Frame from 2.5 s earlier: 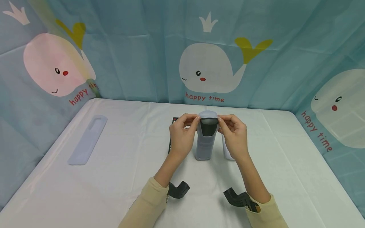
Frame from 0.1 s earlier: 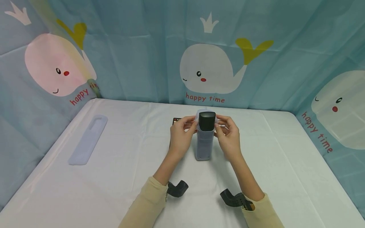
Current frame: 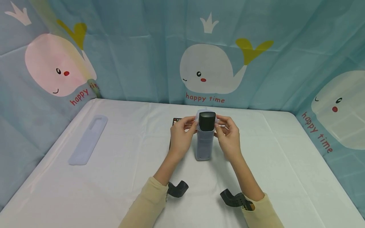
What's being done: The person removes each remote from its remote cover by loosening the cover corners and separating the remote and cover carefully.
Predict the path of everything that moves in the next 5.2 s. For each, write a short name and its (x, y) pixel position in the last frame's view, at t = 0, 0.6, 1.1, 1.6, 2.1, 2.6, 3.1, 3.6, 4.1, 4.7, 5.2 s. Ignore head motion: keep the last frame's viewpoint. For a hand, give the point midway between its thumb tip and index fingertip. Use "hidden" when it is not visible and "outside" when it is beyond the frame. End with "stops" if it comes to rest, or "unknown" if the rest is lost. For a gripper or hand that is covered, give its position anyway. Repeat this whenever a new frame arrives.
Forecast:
black remote control: (205, 134) (205, 134) (206, 134) (207, 134) (209, 135) (211, 135) (213, 132) (214, 128) (214, 128) (208, 128) (208, 132)
translucent silicone remote cover: (205, 136) (205, 135) (206, 135) (207, 135) (208, 135) (210, 135) (212, 132) (213, 128) (212, 128) (207, 127) (207, 131)
left hand: (194, 120) (194, 121) (198, 124) (200, 126) (202, 127) (203, 128) (204, 130) (205, 131) (203, 131) (198, 128) (199, 132)
right hand: (213, 121) (213, 121) (216, 118) (214, 117) (213, 117) (215, 118) (224, 114) (230, 113) (229, 113) (225, 116) (223, 118)

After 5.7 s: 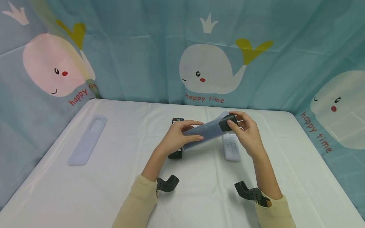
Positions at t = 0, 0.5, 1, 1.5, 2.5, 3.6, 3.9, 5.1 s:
black remote control: (210, 130) (208, 129) (208, 129) (208, 128) (210, 127) (212, 127) (213, 126) (218, 125)
translucent silicone remote cover: (208, 130) (206, 129) (205, 129) (205, 128) (204, 128) (204, 127) (204, 127) (201, 127)
left hand: (199, 132) (193, 133) (191, 133) (189, 132) (187, 132) (187, 132) (186, 131) (182, 129)
right hand: (226, 118) (227, 118) (226, 119) (227, 119) (229, 119) (232, 118) (233, 118) (239, 117)

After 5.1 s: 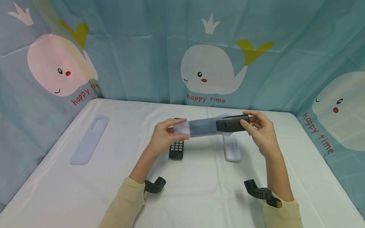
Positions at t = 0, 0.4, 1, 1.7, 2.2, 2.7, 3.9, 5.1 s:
black remote control: (220, 125) (221, 125) (223, 125) (225, 125) (228, 124) (235, 123) (241, 121) (235, 123)
translucent silicone remote cover: (202, 127) (201, 127) (199, 127) (198, 127) (196, 126) (192, 125) (174, 124) (168, 129)
left hand: (184, 129) (182, 129) (181, 128) (180, 127) (177, 127) (173, 125) (163, 118) (149, 126)
right hand: (240, 117) (241, 117) (242, 117) (246, 117) (248, 116) (255, 115) (263, 114) (251, 117)

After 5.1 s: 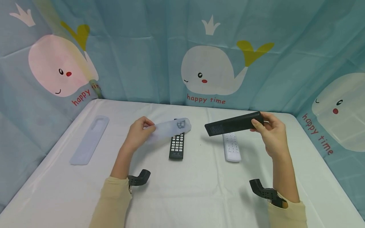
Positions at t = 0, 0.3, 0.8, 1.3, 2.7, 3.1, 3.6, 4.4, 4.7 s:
black remote control: (235, 124) (229, 124) (225, 124) (221, 126) (215, 132) (214, 132) (212, 133) stops
translucent silicone remote cover: (168, 130) (169, 133) (170, 136) (170, 135) (150, 131) (143, 132) (135, 133) (126, 135) (123, 137)
left hand: (149, 126) (155, 130) (159, 133) (159, 132) (140, 126) (133, 127) (125, 128) (116, 131) (112, 132)
right hand: (251, 118) (244, 119) (234, 122) (227, 127) (218, 139) (218, 140) (218, 136) (215, 139) (214, 140)

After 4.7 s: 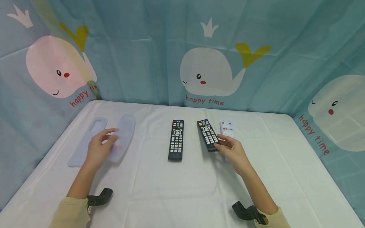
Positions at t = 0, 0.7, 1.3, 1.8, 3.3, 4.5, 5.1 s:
left hand: (111, 134) (107, 135) (103, 137) (101, 139) (98, 135) (123, 128) (144, 125)
right hand: (213, 141) (210, 144) (207, 148) (205, 150) (208, 150) (217, 143) (223, 139)

